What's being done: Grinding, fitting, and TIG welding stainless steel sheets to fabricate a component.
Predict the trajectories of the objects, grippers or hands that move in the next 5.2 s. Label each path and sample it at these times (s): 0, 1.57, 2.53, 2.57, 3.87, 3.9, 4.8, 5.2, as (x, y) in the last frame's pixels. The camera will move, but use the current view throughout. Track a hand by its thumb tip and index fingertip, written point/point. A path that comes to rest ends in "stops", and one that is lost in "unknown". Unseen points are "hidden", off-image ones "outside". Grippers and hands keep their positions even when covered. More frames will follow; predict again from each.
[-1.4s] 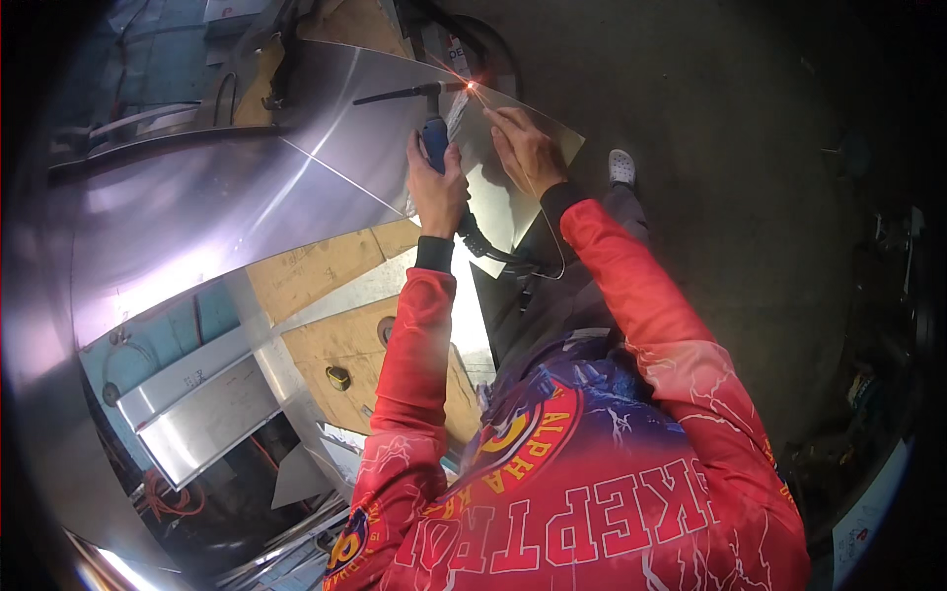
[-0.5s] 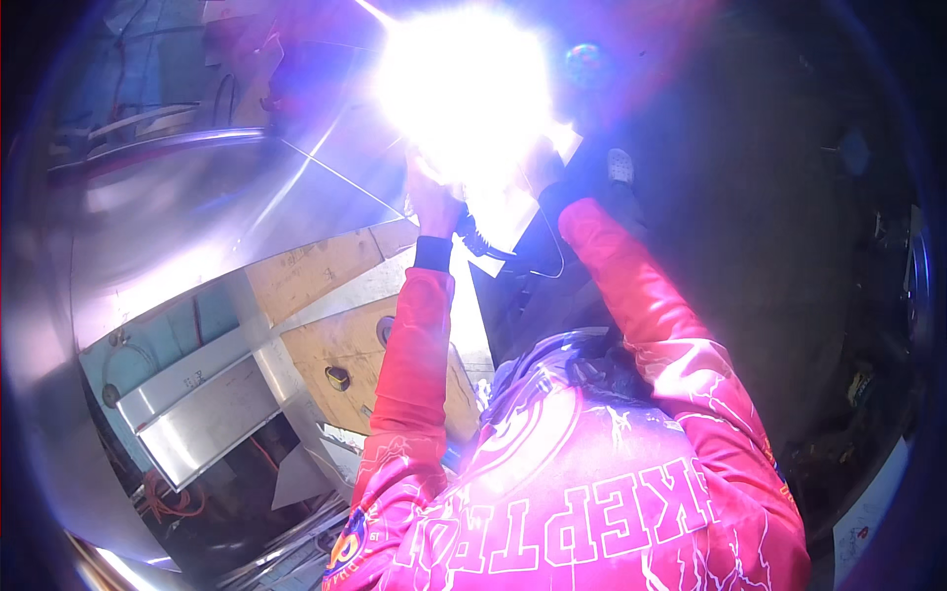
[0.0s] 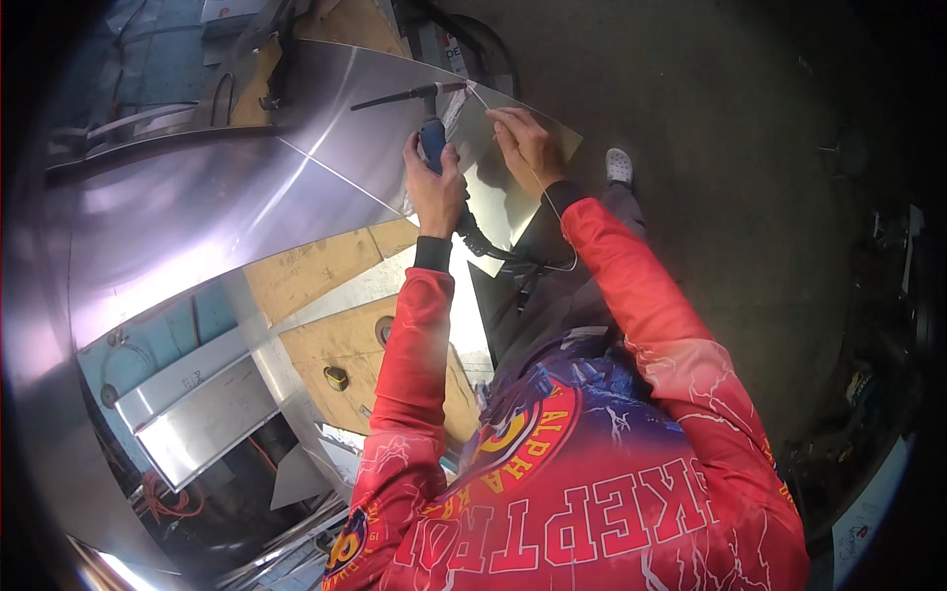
left hand: (450, 146)/(419, 135) (451, 143)/(419, 135) (455, 150)/(421, 136) (456, 150)/(421, 136) (446, 161)/(413, 152) stops

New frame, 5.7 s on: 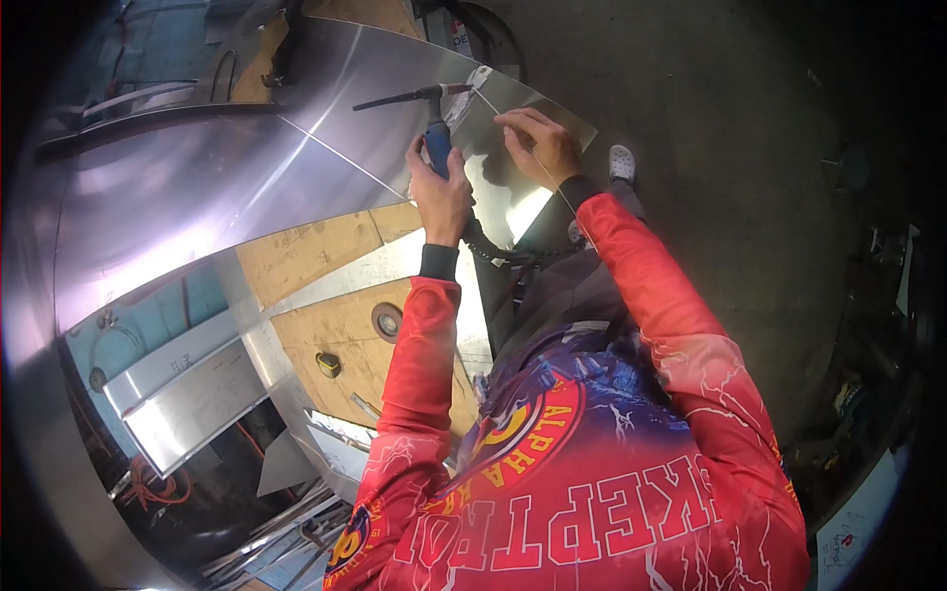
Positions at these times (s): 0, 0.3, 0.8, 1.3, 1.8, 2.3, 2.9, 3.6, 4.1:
blue-handled TIG welding torch: (438, 143) (435, 158) (418, 169) (422, 170) (426, 168) (423, 170) (418, 224) (408, 313) (382, 349)
thin filler rod: (543, 168) (536, 171) (524, 176) (519, 192) (518, 190) (519, 192) (518, 196) (661, 222) (620, 171)
left hand: (456, 150)/(421, 138) (459, 167)/(419, 142) (437, 181)/(406, 168) (437, 179)/(407, 165) (442, 177)/(412, 164) (442, 181)/(409, 169) (436, 242)/(402, 222) (428, 316)/(394, 313) (392, 340)/(401, 339)
right hand: (509, 130)/(500, 119) (513, 139)/(506, 128) (497, 135)/(493, 124) (495, 162)/(488, 152) (492, 163)/(487, 151) (494, 159)/(491, 149) (492, 167)/(492, 159) (650, 177)/(636, 174) (543, 155)/(540, 160)

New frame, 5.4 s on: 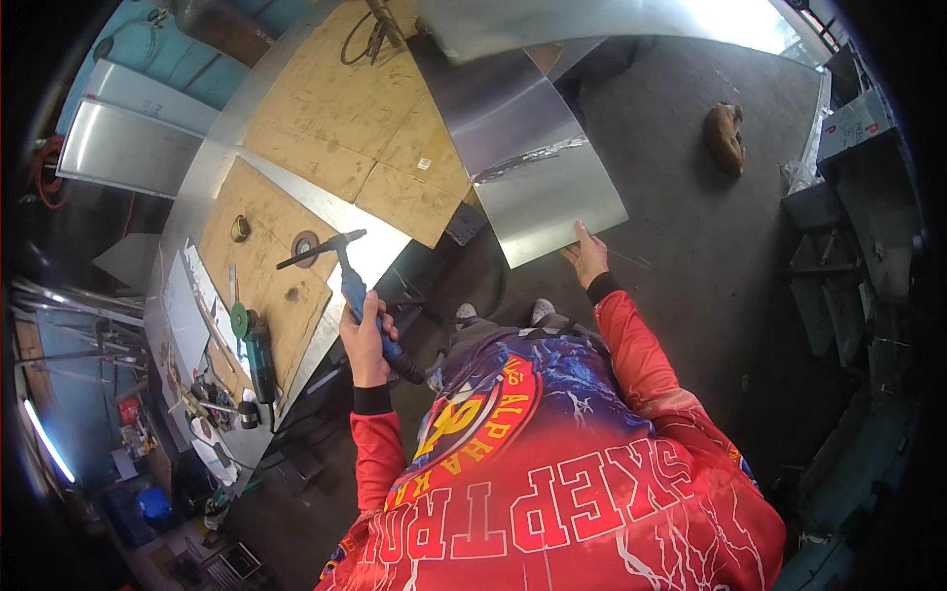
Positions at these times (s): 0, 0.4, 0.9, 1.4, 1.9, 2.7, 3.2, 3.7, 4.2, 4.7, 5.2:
blue-handled TIG welding torch: (354, 290) (380, 264) (419, 234) (461, 309) (485, 334) (534, 248) (518, 229) stops
thin filler rod: hidden (635, 306) (669, 271) (699, 228) (664, 194) (602, 209) (591, 208) (591, 207) (591, 207) (631, 219) (591, 208)
left hand: (371, 292)/(371, 299) (402, 284)/(383, 272) (435, 252)/(418, 238) (492, 309)/(464, 308) (506, 336)/(460, 333) (554, 241)/(514, 258) (538, 224)/(498, 238) (537, 224)/(499, 239) unknown
right hand: (580, 221)/(572, 226) (626, 263)/(610, 260) (664, 230)/(642, 222) (667, 193)/(653, 185) (623, 169)/(608, 169) (565, 201)/(553, 197) (565, 203)/(547, 191) stops

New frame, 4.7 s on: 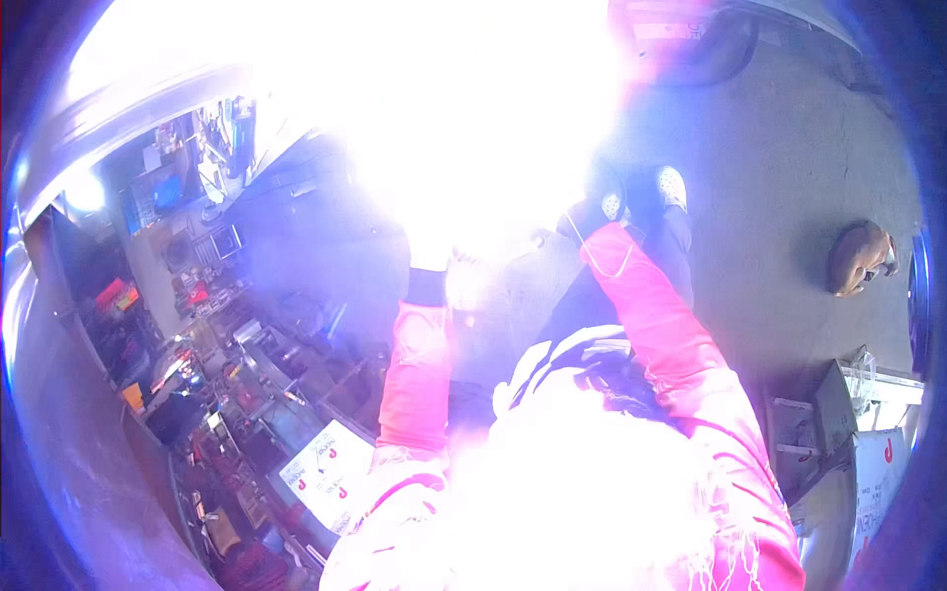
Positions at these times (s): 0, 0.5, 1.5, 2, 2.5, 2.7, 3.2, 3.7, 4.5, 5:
thin filler rod: (574, 229) (542, 178) (551, 176) (583, 226) (556, 178) (550, 174) (544, 173) (545, 176) stops
right hand: (514, 144)/(497, 119) (512, 144)/(497, 118) (519, 142)/(501, 122) (520, 144)/(502, 125) (526, 146)/(516, 138) (521, 149)/(513, 139) (519, 147)/(506, 134) (519, 145)/(505, 133) (526, 147)/(516, 139) (522, 151)/(521, 145)

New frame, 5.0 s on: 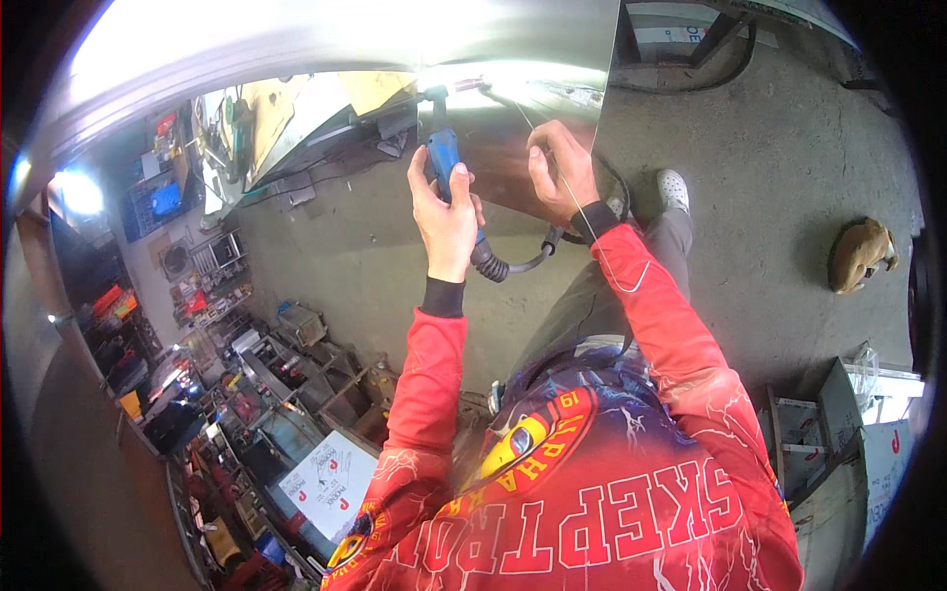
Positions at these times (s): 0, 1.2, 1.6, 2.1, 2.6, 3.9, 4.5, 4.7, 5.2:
blue-handled TIG welding torch: (442, 152) (457, 147) (443, 152) (453, 151) (463, 148) (473, 150) (473, 148) (464, 151) (442, 156)
thin filler rod: (564, 180) (569, 182) (560, 178) (558, 179) (564, 176) (562, 188) (562, 188) (575, 254) (558, 195)
left hand: (463, 166)/(428, 149) (478, 162)/(444, 143) (465, 166)/(429, 150) (472, 165)/(435, 146) (485, 159)/(448, 144) (494, 166)/(458, 146) (495, 166)/(457, 145) (489, 184)/(464, 162) (464, 169)/(430, 153)

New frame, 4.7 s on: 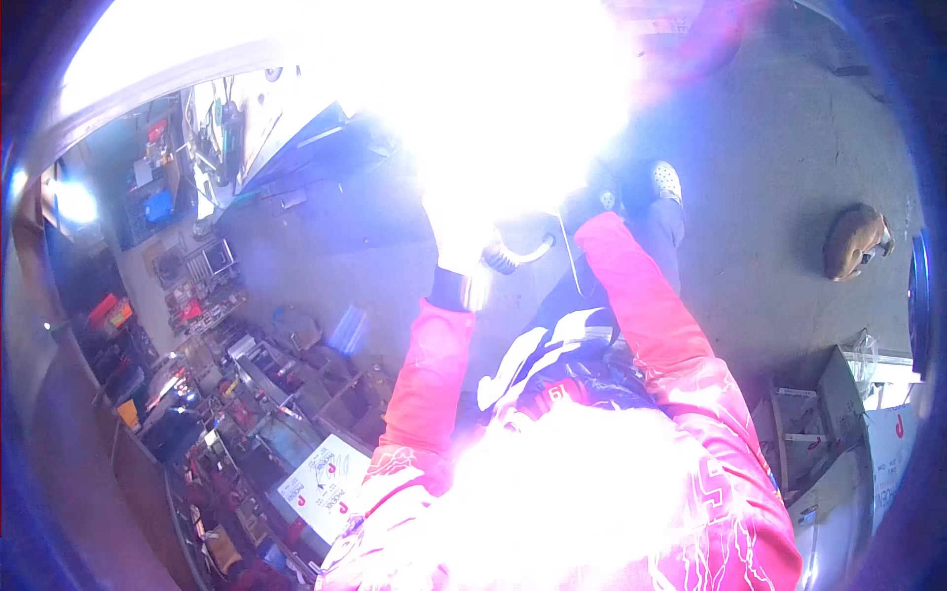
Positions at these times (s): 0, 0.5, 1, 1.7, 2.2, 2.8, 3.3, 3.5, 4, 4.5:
blue-handled TIG welding torch: (454, 139) (432, 145) (403, 149) (403, 136) stops
thin filler rod: (568, 244) (550, 183) (512, 167) (507, 154) stops
left hand: (480, 173)/(455, 153) (454, 157)/(421, 143) (421, 157)/(388, 149) (421, 138)/(393, 136) stops
right hand: (520, 151)/(527, 152) (515, 144)/(521, 140) (483, 140)/(472, 121) (472, 126)/(456, 99) stops

